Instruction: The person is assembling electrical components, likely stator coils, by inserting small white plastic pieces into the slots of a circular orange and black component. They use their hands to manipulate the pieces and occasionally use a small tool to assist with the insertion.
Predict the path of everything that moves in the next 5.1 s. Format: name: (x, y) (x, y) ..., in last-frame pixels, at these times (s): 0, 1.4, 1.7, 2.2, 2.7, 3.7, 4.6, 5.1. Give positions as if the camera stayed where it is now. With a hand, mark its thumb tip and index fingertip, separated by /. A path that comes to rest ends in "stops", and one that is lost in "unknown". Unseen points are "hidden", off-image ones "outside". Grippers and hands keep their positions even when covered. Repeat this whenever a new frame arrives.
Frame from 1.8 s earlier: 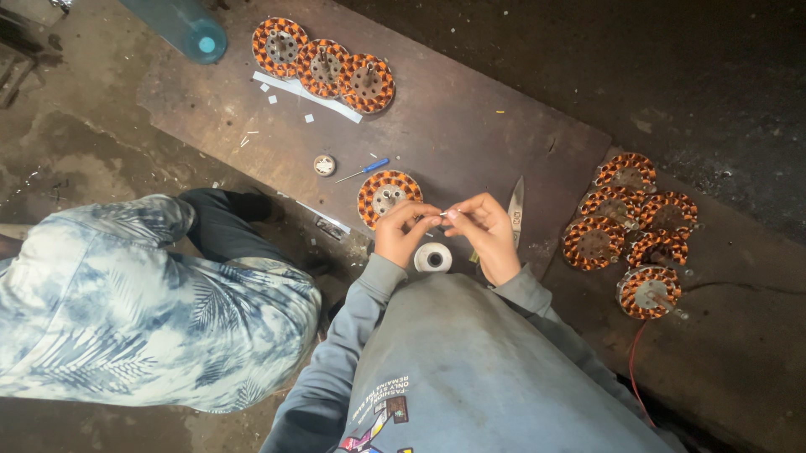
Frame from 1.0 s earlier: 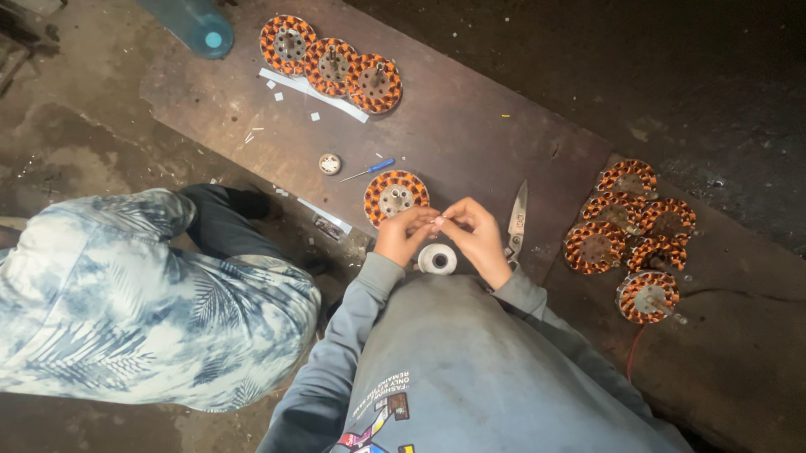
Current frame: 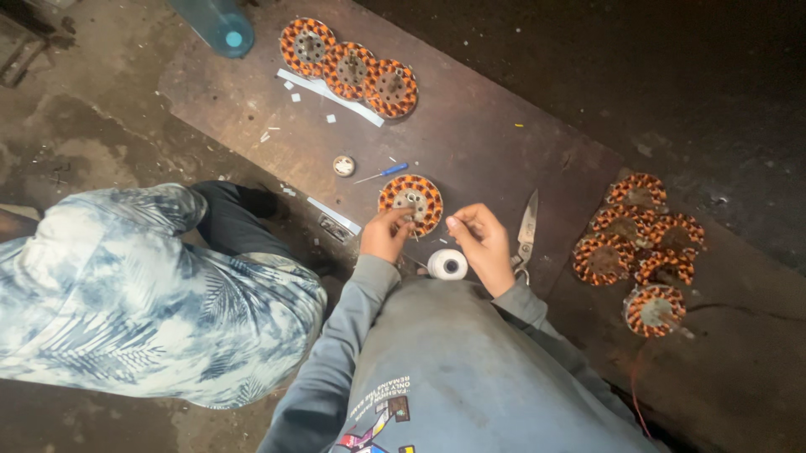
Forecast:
small white paper square: (331, 118) (331, 118) (331, 118) (319, 129) (334, 150) (389, 228) (389, 234) (387, 227)
left hand: (411, 228)/(411, 213) (328, 168)/(328, 165) (325, 159)/(329, 155) (307, 145)/(317, 121) (292, 183)/(303, 168) (376, 218)/(390, 214) (377, 218)/(385, 216) (366, 208)/(371, 207)
right hand: (452, 223)/(455, 222) (311, 211)/(313, 181) (348, 216)/(360, 195) (352, 228)/(357, 216) (338, 205)/(347, 194) (377, 221)/(383, 209) (388, 227)/(411, 220) (380, 227)/(399, 219)

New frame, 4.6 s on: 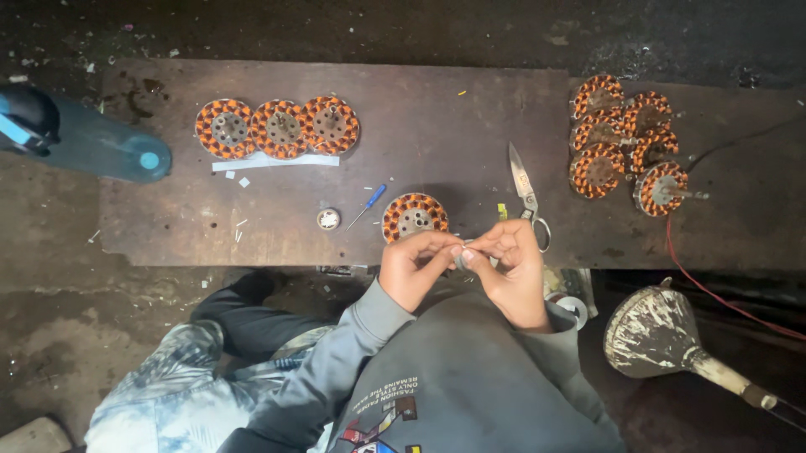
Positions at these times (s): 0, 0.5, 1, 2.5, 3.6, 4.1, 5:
small white paper square: (460, 254) (450, 247) (421, 260) hidden hidden hidden hidden
left hand: (455, 251)/(459, 244) (439, 247)/(442, 243) (405, 268)/(413, 259) (421, 273)/(419, 269) (423, 272)/(422, 268) (423, 271)/(421, 268) (410, 242)/(407, 239)
right hand: (469, 253)/(490, 235) (459, 256)/(475, 239) (439, 274)/(442, 265) (416, 262)/(425, 257) (409, 261)/(421, 250) (405, 261)/(418, 251) (416, 248)/(423, 246)

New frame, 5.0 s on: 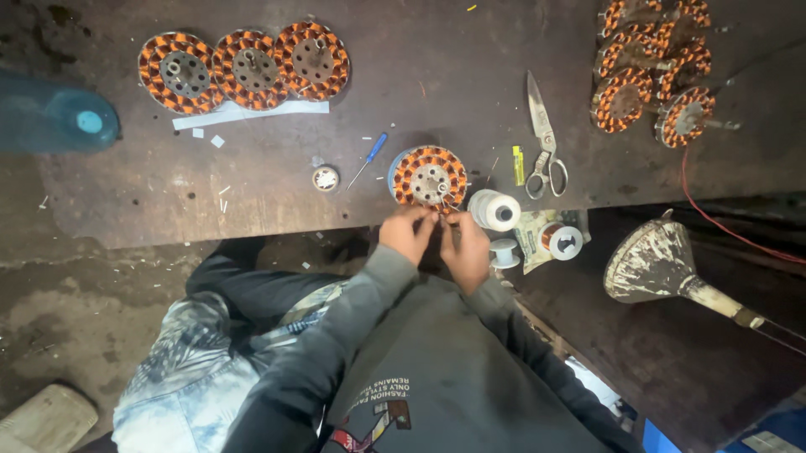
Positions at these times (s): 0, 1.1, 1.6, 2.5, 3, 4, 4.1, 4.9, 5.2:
left hand: (435, 215)/(431, 211) (437, 206)/(431, 203) (440, 206)/(434, 202) (436, 208)/(433, 201) (435, 199)/(429, 193) (437, 207)/(429, 194) (438, 205)/(428, 191) (439, 211)/(438, 205) (437, 207)/(436, 198)
right hand: (443, 221)/(451, 219) (450, 217)/(465, 207) (450, 215)/(466, 207) (448, 214)/(456, 204) stops

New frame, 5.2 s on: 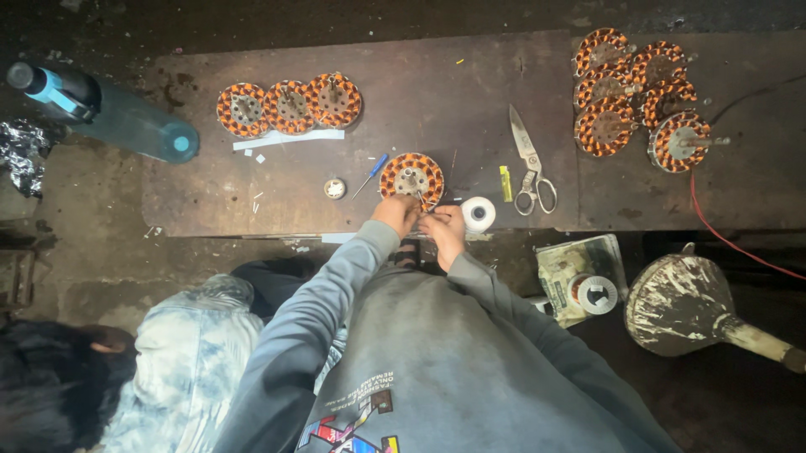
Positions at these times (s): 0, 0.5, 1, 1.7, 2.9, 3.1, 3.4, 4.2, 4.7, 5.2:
left hand: (415, 211)/(416, 204) (417, 207)/(414, 204) (423, 201)/(424, 195) (426, 212)/(426, 209) (429, 214)/(425, 203) (429, 214)/(426, 204) (430, 213)/(426, 206) (426, 210)/(425, 201) (428, 221)/(412, 207) (420, 226)/(410, 216)
right hand: (423, 215)/(436, 209) (423, 213)/(426, 209) (422, 219)/(421, 216) (421, 220)/(434, 208) (427, 218)/(436, 208) (427, 217)/(434, 211) (425, 215)/(425, 217) (426, 213)/(424, 216) (442, 223)/(448, 215) (436, 168)/(435, 151)

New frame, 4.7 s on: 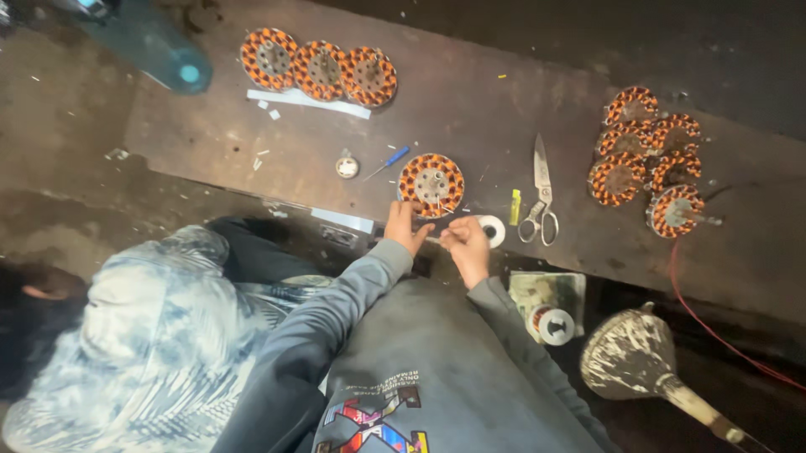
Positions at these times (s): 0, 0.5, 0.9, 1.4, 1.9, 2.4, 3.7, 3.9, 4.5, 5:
copper-wound circular stator: (431, 185) (433, 198) (443, 196) (424, 178) (434, 185) (433, 186) (432, 190) stops
left hand: (431, 227)/(420, 209) (423, 231)/(417, 219) (425, 230)/(421, 224) (421, 210)/(414, 212) (414, 210)/(412, 208) (420, 206)/(409, 209) (422, 207)/(412, 204) (421, 211)/(411, 207) (427, 216)/(415, 214) (426, 217)/(413, 218)
right hand: (446, 234)/(454, 226) (455, 178)/(457, 160) (466, 194)/(465, 173) (453, 181)/(453, 162) (445, 208)/(439, 204) (445, 207)/(437, 202) (440, 205)/(432, 181) (436, 223)/(422, 209) (433, 228)/(419, 220) (437, 225)/(420, 218)

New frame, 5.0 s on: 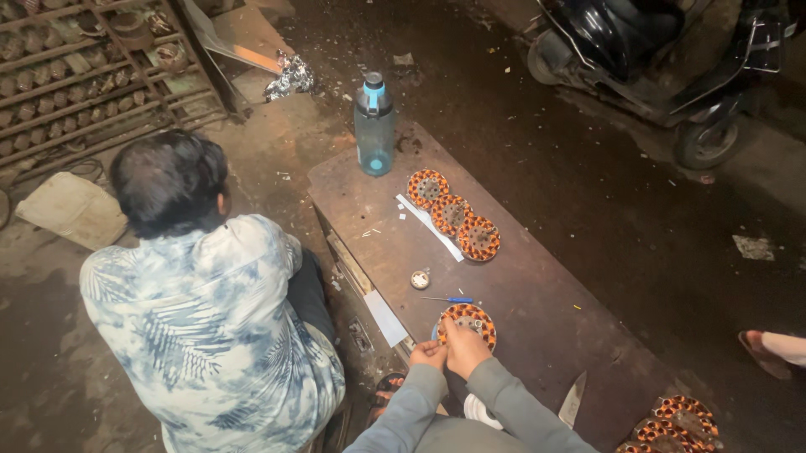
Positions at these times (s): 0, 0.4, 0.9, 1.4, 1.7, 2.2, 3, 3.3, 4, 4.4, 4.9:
copper-wound circular stator: (466, 330) (468, 330) (466, 324) (470, 324) (472, 325) (471, 329) (441, 315) stops
small white paper square: (402, 216) (402, 216) (402, 216) (402, 216) (402, 216) (402, 216) (402, 216) (402, 216) (402, 216) (402, 216) (390, 200)
left hand: (447, 340)/(437, 335) (451, 337)/(442, 331) (443, 333)/(442, 326) (451, 336)/(443, 341) (440, 342)/(438, 332) (447, 345)/(451, 339) (443, 349)/(445, 341) (443, 348)/(445, 341) (399, 271)/(402, 267) (401, 266)/(408, 257) (385, 230)/(389, 212)
right hand: (451, 346)/(445, 330) (451, 349)/(446, 332) (472, 338)/(463, 325) (474, 339)/(470, 329) (488, 340)/(489, 327) (496, 343)/(497, 334) (477, 352)/(483, 343) (476, 363)/(483, 356) (482, 374)/(490, 369) (453, 360)/(462, 361) (436, 370)/(444, 372)

